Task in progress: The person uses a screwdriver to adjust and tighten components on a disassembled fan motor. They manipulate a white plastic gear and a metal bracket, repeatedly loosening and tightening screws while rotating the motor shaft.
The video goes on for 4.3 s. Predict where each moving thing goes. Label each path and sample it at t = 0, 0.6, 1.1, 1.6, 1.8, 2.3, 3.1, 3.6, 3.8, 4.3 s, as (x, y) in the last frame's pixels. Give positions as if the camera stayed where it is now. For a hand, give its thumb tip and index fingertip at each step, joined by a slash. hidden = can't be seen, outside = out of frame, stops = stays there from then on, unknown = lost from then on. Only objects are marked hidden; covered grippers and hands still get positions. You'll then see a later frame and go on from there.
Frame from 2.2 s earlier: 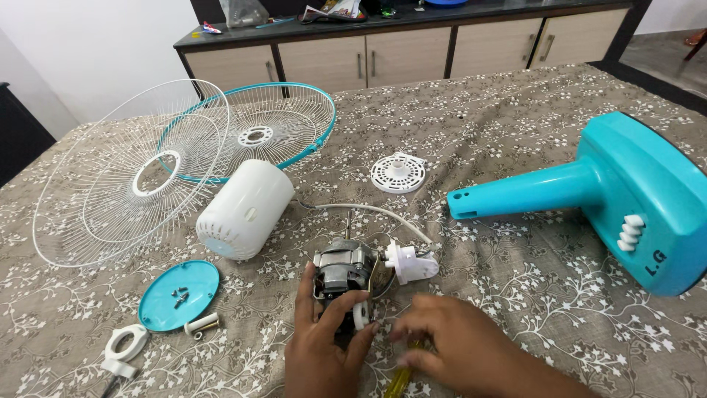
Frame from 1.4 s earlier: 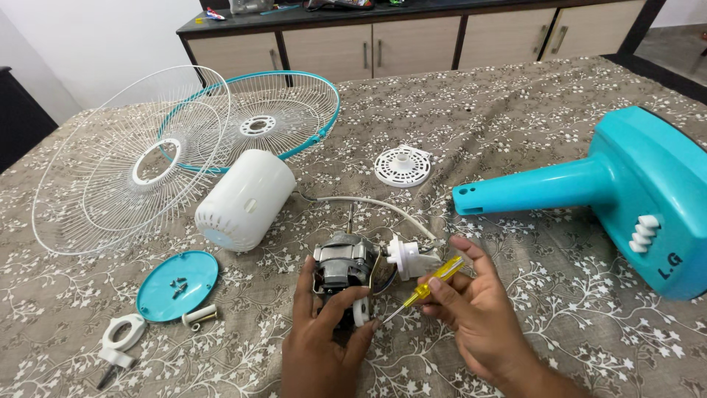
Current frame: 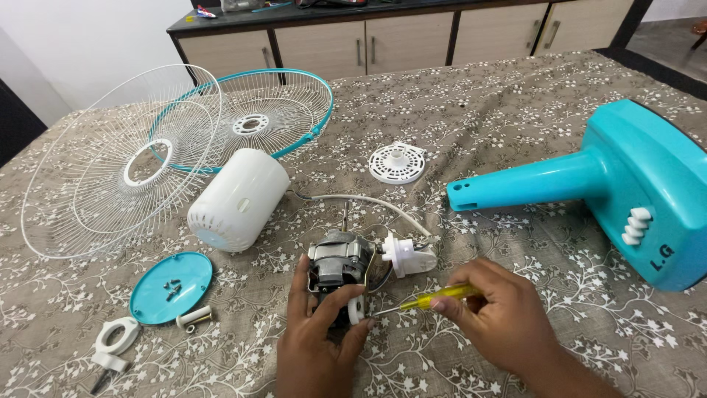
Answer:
yellow-handled screwdriver: (425, 302) (421, 303) (419, 306) (420, 312) (423, 311) (423, 311) (420, 311) (419, 308) (420, 311) (420, 322)
right hand: (432, 302)/(448, 294) (434, 308)/(436, 292) (425, 309)/(426, 295) (429, 320)/(433, 306) (424, 324)/(428, 306) (422, 323)/(427, 310) (422, 305)/(428, 307) (425, 306)/(424, 297) (426, 304)/(428, 307) (424, 305)/(429, 337)

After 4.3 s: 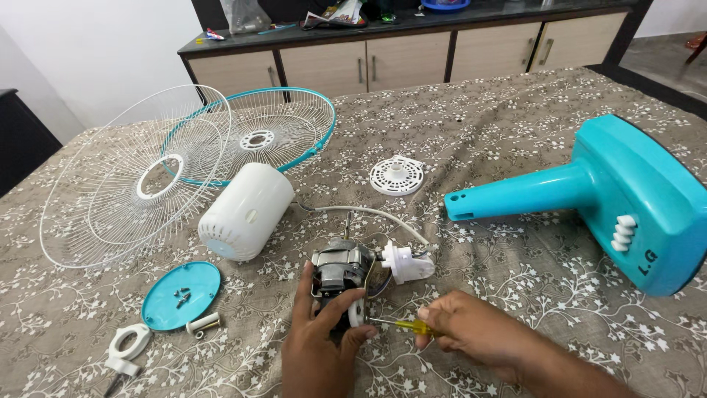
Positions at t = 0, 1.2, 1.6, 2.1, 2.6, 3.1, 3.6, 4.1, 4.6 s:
yellow-handled screwdriver: (416, 326) (415, 251) stops
metal fan motor with gearbox: (342, 275) (352, 256) (355, 257) (359, 252) (363, 252) (359, 255) (356, 258) (338, 266) (340, 266)
left hand: (382, 326)/(359, 287) (399, 317)/(367, 250) (382, 305)/(373, 247) (376, 279)/(374, 257) (377, 283)/(377, 264) (372, 289)/(377, 264) (375, 317)/(371, 255) (360, 340)/(332, 292) (357, 329)/(337, 300)
right hand: (421, 310)/(425, 341) (391, 275)/(414, 241) (393, 267)/(413, 248) (395, 270)/(412, 244) (396, 266)/(411, 243) (388, 275)/(416, 252) stops

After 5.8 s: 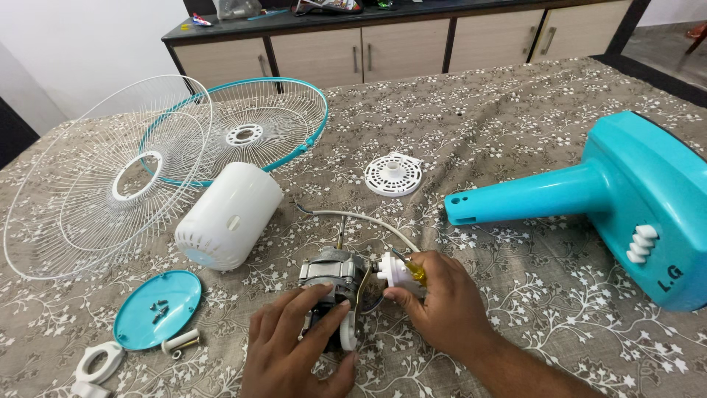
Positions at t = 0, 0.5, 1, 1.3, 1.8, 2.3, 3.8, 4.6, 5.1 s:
metal fan motor with gearbox: (333, 282) (332, 283) (333, 282) (331, 283) (332, 283) (347, 272) (364, 276) (363, 278) (342, 286)
white plastic pivot bracket: (399, 273) (399, 273) (398, 273) (397, 274) (397, 273) (397, 271) (407, 302) (408, 310) (409, 311)
left hand: (346, 357)/(342, 313) (343, 357)/(340, 316) (348, 350)/(341, 323) (347, 352)/(339, 321) (346, 355)/(343, 307) (382, 316)/(362, 262) (369, 330)/(381, 293) (383, 336)/(385, 297) (303, 281)/(311, 265)
right hand: (385, 296)/(413, 269) (384, 296)/(414, 268) (384, 294)/(412, 270) (384, 296)/(413, 266) (384, 296)/(414, 266) (389, 284)/(415, 263) (391, 289)/(420, 278) (389, 295)/(385, 277) (393, 292)/(389, 279)

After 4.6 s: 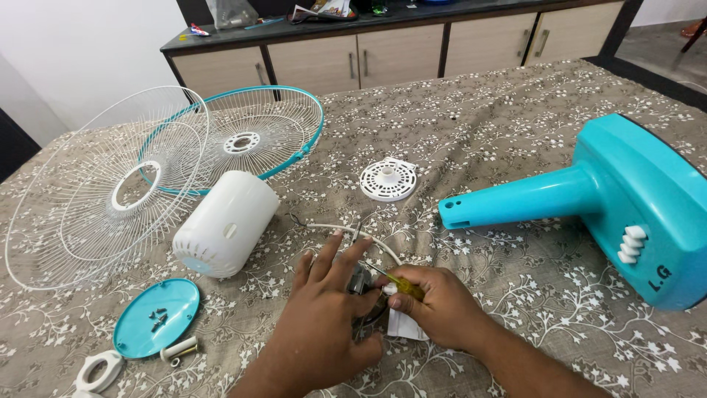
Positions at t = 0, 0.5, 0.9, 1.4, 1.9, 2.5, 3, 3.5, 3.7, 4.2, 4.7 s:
metal fan motor with gearbox: (356, 284) (337, 293) (334, 294) (334, 295) (333, 292) (334, 293) (355, 272) (363, 270) (365, 270) (361, 276) (360, 278)
left hand: (376, 343)/(378, 303) (296, 288)/(304, 272) (154, 352)/(150, 343) (233, 325)/(236, 308) (260, 301)/(265, 285) (287, 281)/(286, 279) (375, 283)/(373, 277) (377, 299)/(374, 285) (379, 299)/(375, 285) (384, 296)/(378, 287) (385, 293)/(377, 287)

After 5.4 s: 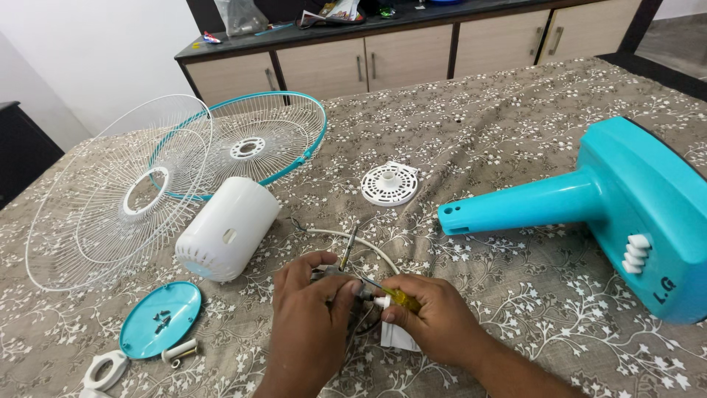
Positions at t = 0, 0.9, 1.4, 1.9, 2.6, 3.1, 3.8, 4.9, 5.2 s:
metal fan motor with gearbox: (340, 287) (363, 301) (365, 307) (366, 307) (327, 304) (298, 302) hidden hidden hidden
left hand: (352, 286)/(352, 280) (362, 308)/(377, 297) (358, 305)/(380, 296) (352, 299)/(355, 281) (369, 306)/(362, 270) (375, 312)/(366, 270) (371, 311)/(368, 270) (356, 309)/(395, 238) (358, 309)/(398, 245)

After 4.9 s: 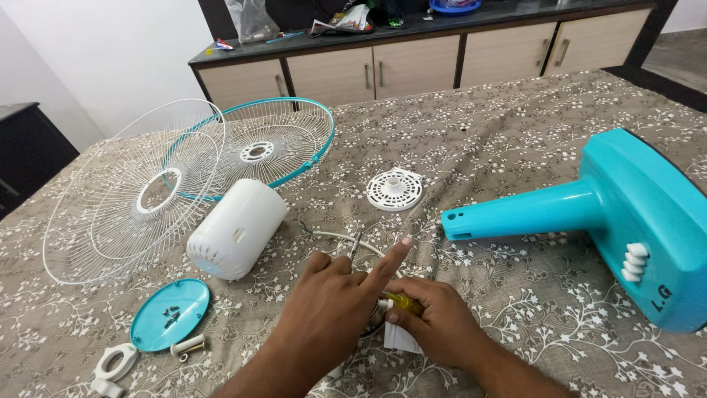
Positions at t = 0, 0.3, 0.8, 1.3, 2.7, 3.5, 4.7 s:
yellow-handled screwdriver: (401, 300) (399, 299) (397, 298) (399, 299) (395, 301) (419, 271) (467, 300)
metal fan motor with gearbox: hidden hidden hidden (361, 301) (361, 301) (332, 293) (335, 307)
white plastic pivot bracket: (400, 333) (398, 333) (397, 332) (398, 333) (396, 334) (400, 315) (393, 319)
left hand: (359, 309)/(399, 240) (361, 309)/(401, 247) (357, 306)/(385, 253) (366, 304)/(373, 268) (368, 306)/(373, 284) (329, 293)/(319, 288) (349, 348)/(305, 313)
right hand: (384, 313)/(379, 288) (383, 312)/(384, 296) (383, 313)/(383, 290) (384, 313)/(383, 295) (384, 317)/(384, 295) (406, 277)/(401, 270) (403, 319)/(400, 318)

